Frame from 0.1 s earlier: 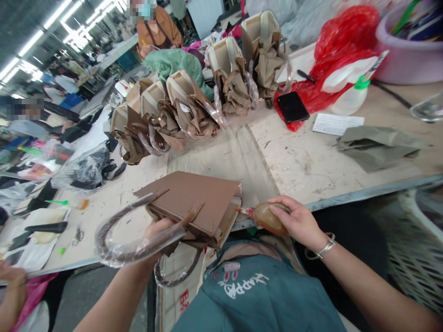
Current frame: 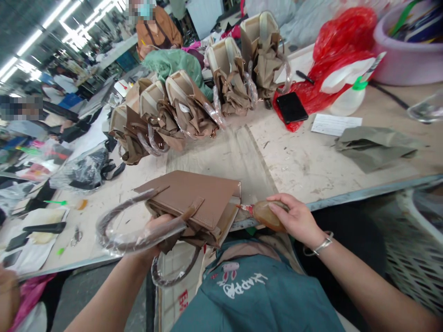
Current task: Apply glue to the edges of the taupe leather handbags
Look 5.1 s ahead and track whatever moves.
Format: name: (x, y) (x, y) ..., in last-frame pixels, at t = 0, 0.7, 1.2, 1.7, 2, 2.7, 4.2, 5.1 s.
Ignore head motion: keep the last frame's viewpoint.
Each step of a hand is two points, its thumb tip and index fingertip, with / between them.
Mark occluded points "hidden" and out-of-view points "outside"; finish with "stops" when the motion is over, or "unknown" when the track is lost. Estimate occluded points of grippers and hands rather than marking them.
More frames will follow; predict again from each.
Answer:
taupe leather handbag with wrapped handles: (190, 207) (219, 166) (219, 167) (223, 167) (225, 166) (226, 166) (229, 163) (230, 163)
amber glue squeeze bottle with red nozzle: (269, 214) (262, 213) (267, 220) (269, 215) (272, 210) (273, 199) (280, 191) (278, 189)
left hand: (178, 224)/(175, 226) (220, 152)/(225, 152) (220, 155)/(225, 155) (222, 152)/(226, 152) (224, 150)/(228, 151) (228, 148)/(230, 151) (231, 144)/(234, 147) (234, 143)/(237, 144)
right hand: (272, 206)/(267, 202) (270, 212)/(263, 207) (276, 224)/(267, 217) (279, 218)/(271, 211) (281, 215)/(273, 208) (281, 201)/(275, 195) (287, 192)/(281, 186) (285, 192)/(277, 188)

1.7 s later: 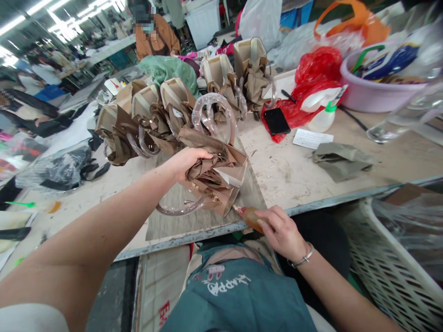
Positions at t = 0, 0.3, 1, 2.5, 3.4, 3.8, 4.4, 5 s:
taupe leather handbag with wrapped handles: (213, 172) (214, 171) (215, 171) (219, 168) stops
amber glue squeeze bottle with red nozzle: (253, 219) (257, 215) (257, 204) (264, 196) (262, 195) (272, 182) stops
left hand: (212, 158)/(216, 158) (213, 156)/(217, 157) (218, 154)/(220, 157) (221, 150)/(223, 154) (224, 150)/(226, 151) (224, 149)/(228, 150) (225, 149)/(229, 150) (220, 149)/(225, 151)
right hand: (262, 222)/(255, 215) (264, 219)/(258, 212) (265, 206)/(260, 200) (270, 198)/(265, 191) (269, 197)/(262, 193) (281, 193)/(269, 184) stops

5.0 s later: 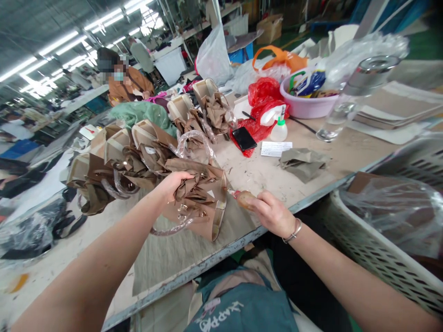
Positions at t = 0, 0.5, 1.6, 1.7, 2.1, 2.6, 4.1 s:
taupe leather handbag with wrapped handles: (197, 196) (198, 194) (199, 195) (199, 195) (199, 195) (199, 197) (121, 214)
amber glue squeeze bottle with red nozzle: (246, 200) (256, 193) (256, 191) (255, 193) (256, 190) (251, 197) (277, 199)
right hand: (256, 205)/(245, 200) (260, 200)/(251, 192) (255, 197)/(249, 190) (255, 198)/(250, 193) (258, 196)/(253, 189) (256, 200)/(250, 195) (281, 191)/(274, 189)

